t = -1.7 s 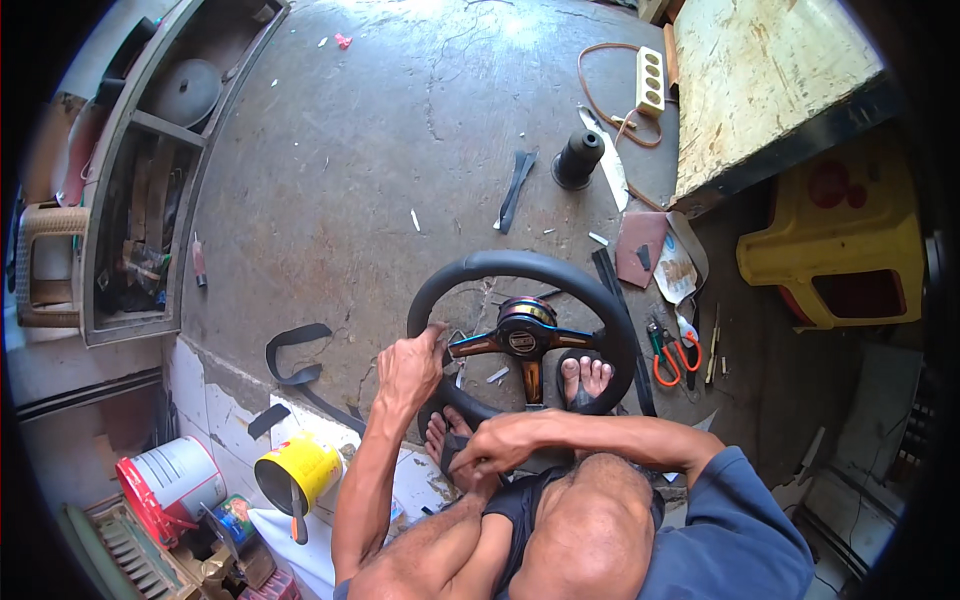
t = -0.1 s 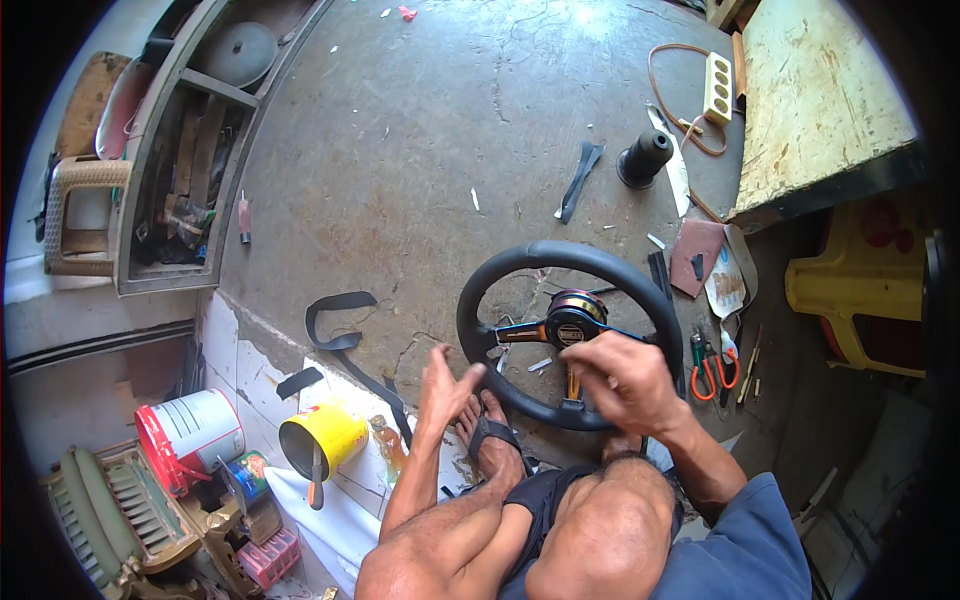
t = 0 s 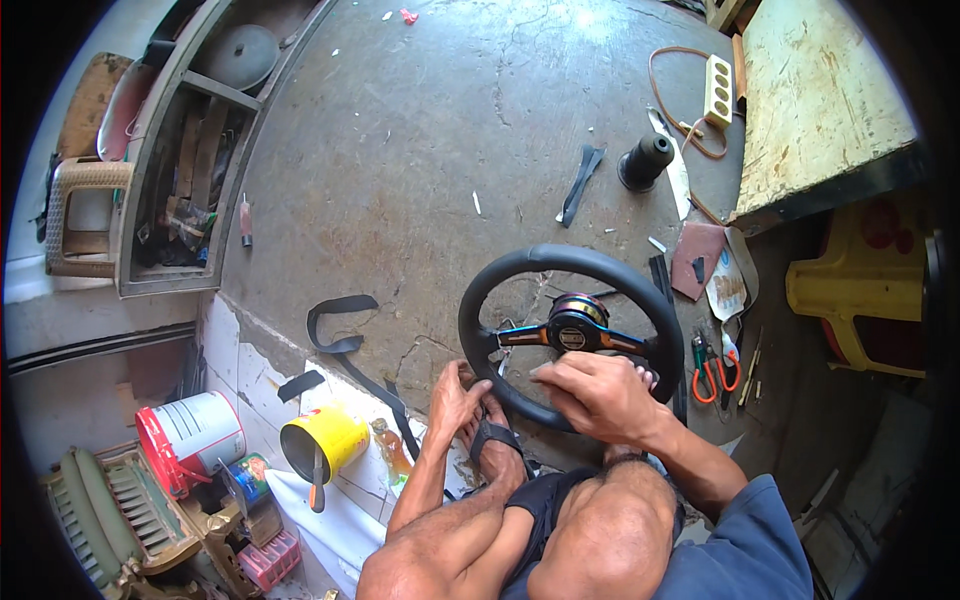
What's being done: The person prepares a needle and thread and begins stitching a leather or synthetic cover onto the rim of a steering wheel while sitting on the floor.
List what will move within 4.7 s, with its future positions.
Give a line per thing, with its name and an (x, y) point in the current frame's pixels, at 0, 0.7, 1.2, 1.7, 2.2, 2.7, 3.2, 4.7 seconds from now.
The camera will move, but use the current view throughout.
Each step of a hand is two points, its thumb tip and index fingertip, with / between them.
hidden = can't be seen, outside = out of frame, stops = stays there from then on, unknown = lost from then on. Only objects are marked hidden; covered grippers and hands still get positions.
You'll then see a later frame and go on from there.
left hand: (481, 380)/(458, 364) (479, 384)/(472, 381) (482, 386)/(477, 383) (476, 383)/(471, 382) (476, 319)/(481, 323) (473, 309)/(479, 303) (332, 323)/(354, 294) (393, 399)/(412, 398)
right hand: (552, 390)/(544, 376) (507, 339)/(513, 341) (508, 343)/(513, 343) (509, 339)/(517, 340) (506, 339)/(516, 341) (504, 353)/(515, 346) (593, 430)/(578, 437) (542, 339)/(539, 332)

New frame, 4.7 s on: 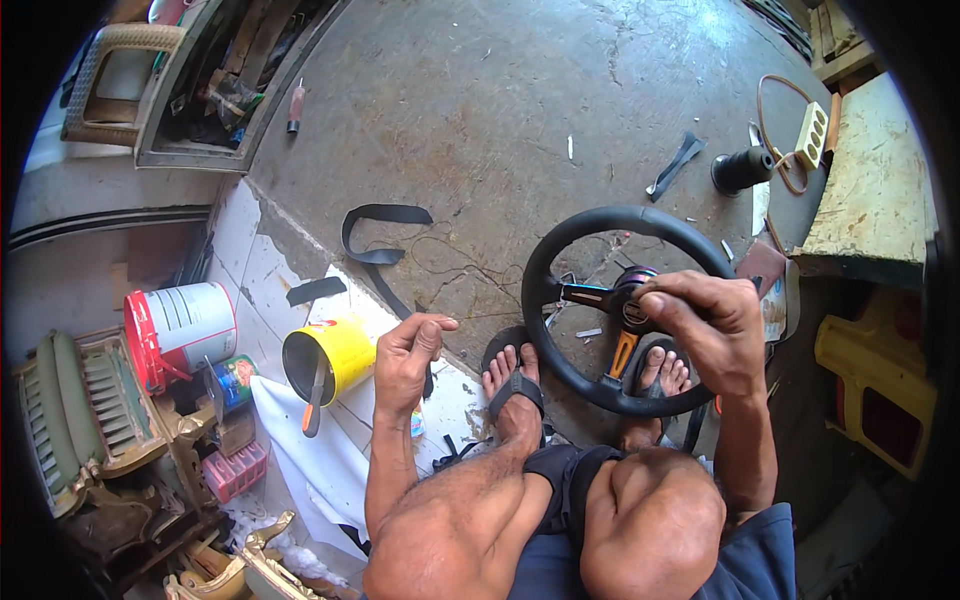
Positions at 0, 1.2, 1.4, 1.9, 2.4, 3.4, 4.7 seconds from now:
black steering wheel: (630, 309) (630, 309) (630, 309) (639, 307) (639, 315) (667, 334) (667, 334)
thin black thread: (518, 313) hidden hidden hidden hidden (468, 287) (637, 213)
left hand: (441, 323)/(459, 327) (466, 335)/(465, 331) (529, 292)/(524, 285) (562, 203)/(560, 202) (597, 166)/(602, 176) (609, 250)/(611, 235) (622, 214)/(619, 204)
right hand: (654, 301)/(649, 293) (594, 565)/(591, 574) outside outside outside outside (643, 217)/(642, 211)

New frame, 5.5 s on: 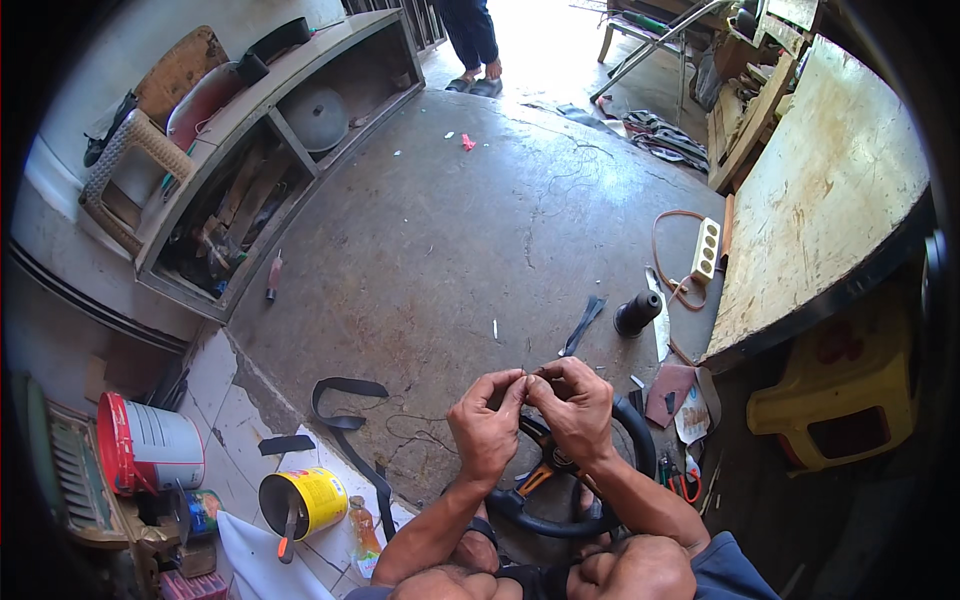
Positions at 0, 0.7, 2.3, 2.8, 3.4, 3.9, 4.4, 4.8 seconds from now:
orange-handled scissors: (681, 483) (681, 483) (681, 483) (681, 483) (681, 483) (681, 483) (664, 489) (621, 441)
thin black thread: (531, 376) (531, 377) (530, 378) (534, 378) hidden hidden hidden (589, 378)
left hand: (522, 380)/(515, 372) (521, 381)/(514, 372) (522, 384)/(515, 375) (525, 382)/(518, 375) (534, 385)/(532, 378) (574, 404)/(563, 397) (572, 386)/(565, 379) (587, 353)/(577, 345)
right hand: (534, 379)/(538, 379) (532, 380)/(539, 379) (533, 382)/(537, 377) (538, 382)/(541, 379) (553, 365)/(546, 361) (672, 435)/(671, 428) (665, 501)/(678, 490) (609, 447)/(594, 448)

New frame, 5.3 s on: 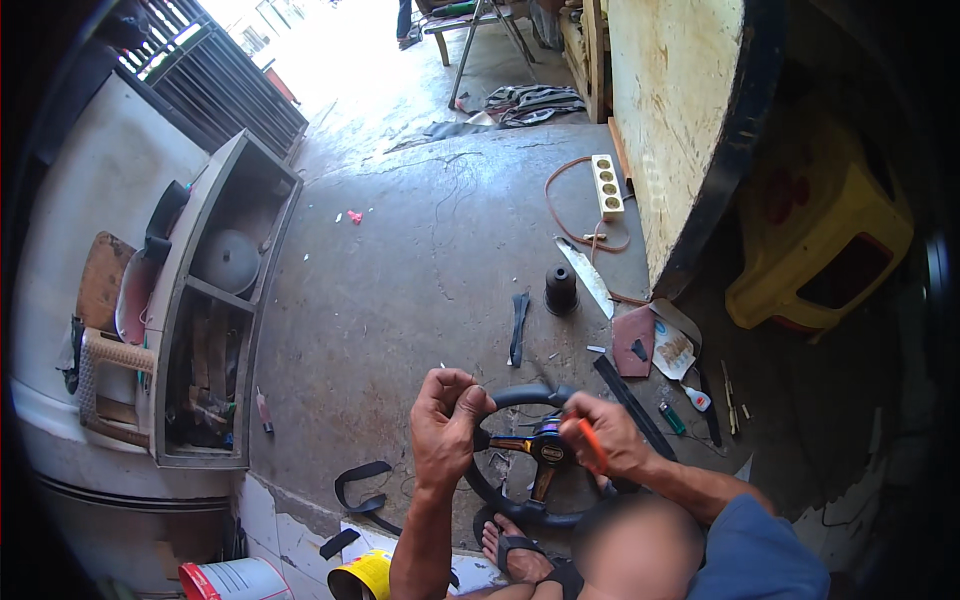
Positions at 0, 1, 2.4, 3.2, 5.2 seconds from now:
orange-handled scissors: (585, 432) (704, 368) stops
sewing needle: hidden (428, 406) (451, 393) (454, 394) hidden
thin black thread: (485, 399) (448, 413) (459, 399) stops
left hand: (479, 385)/(471, 381) (414, 415)/(406, 407) (456, 413)/(455, 402) (464, 411)/(460, 401) unknown
right hand: (561, 424)/(570, 422) (461, 433)/(461, 413) (467, 402)/(465, 387) (466, 390)/(470, 387) (461, 399)/(466, 388)

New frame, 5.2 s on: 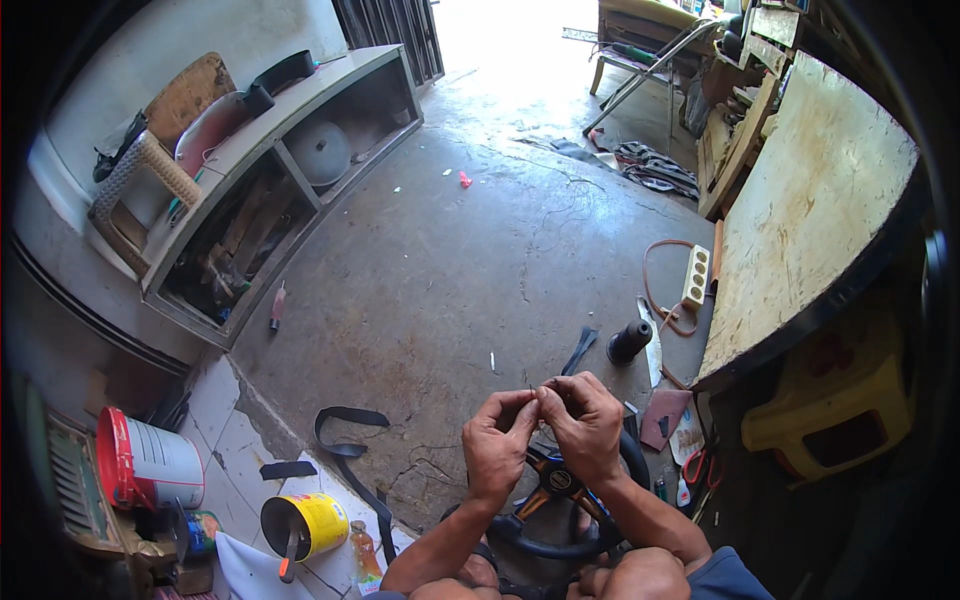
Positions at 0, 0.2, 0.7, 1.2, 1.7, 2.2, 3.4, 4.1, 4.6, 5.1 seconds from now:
sewing needle: hidden (530, 384) (532, 394) hidden hidden hidden hidden (527, 457) hidden hidden
thin black thread: (535, 391) (536, 392) (535, 397) hidden hidden hidden hidden (520, 461) (544, 447) hidden
right hand: (543, 394)/(549, 386) (543, 393)/(549, 387) (540, 397)/(545, 389) (707, 361)/(700, 356) (556, 505)/(548, 480) (545, 476)/(536, 478) (594, 483)/(583, 461) (537, 470)/(525, 473) (682, 397)/(689, 383) (555, 437)/(546, 434)

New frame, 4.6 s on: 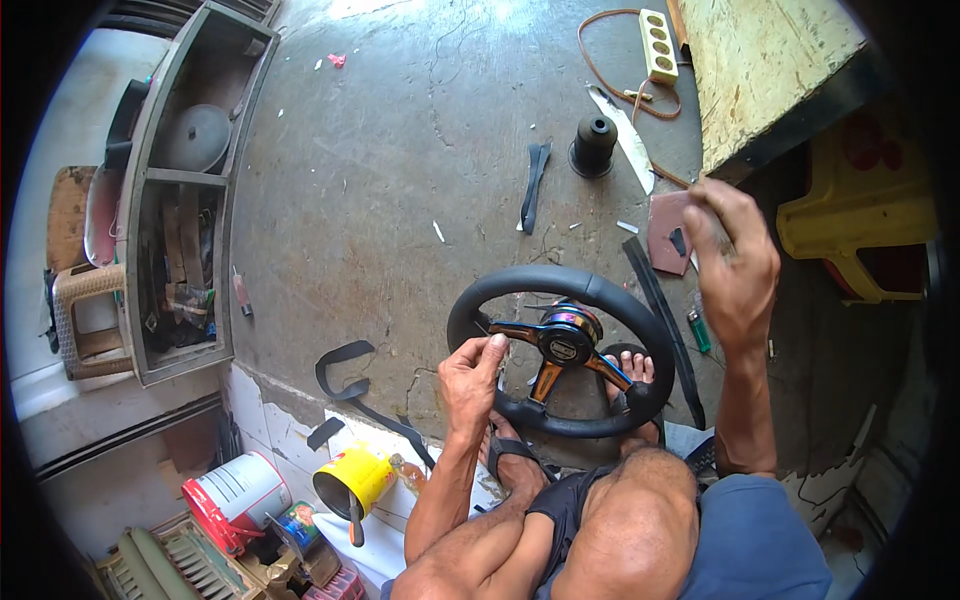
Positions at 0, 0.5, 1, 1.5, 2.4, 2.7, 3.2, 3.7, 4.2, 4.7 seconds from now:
black steering wheel: (561, 349) (559, 350) (562, 355) (534, 350) (495, 405) (486, 431) (560, 460) (585, 453) stops
sewing needle: hidden hidden hidden hidden hidden (497, 341) (508, 352) (546, 348) (535, 354) (538, 345)
left hand: (503, 336)/(508, 343) (517, 299)/(526, 300) (471, 343)/(441, 326) (430, 277)/(446, 291) (468, 323)/(500, 330) (453, 348)/(488, 345) (486, 360)/(504, 345) (518, 364)/(531, 359) stops
right hand: (683, 222)/(689, 198) (538, 302)/(529, 297) (536, 307)/(527, 294) (536, 260)/(524, 267) (690, 214)/(679, 212) (520, 346)/(517, 330) (521, 355)/(510, 342) (562, 356)/(552, 346) (559, 357)/(540, 345) (559, 351)/(542, 339)

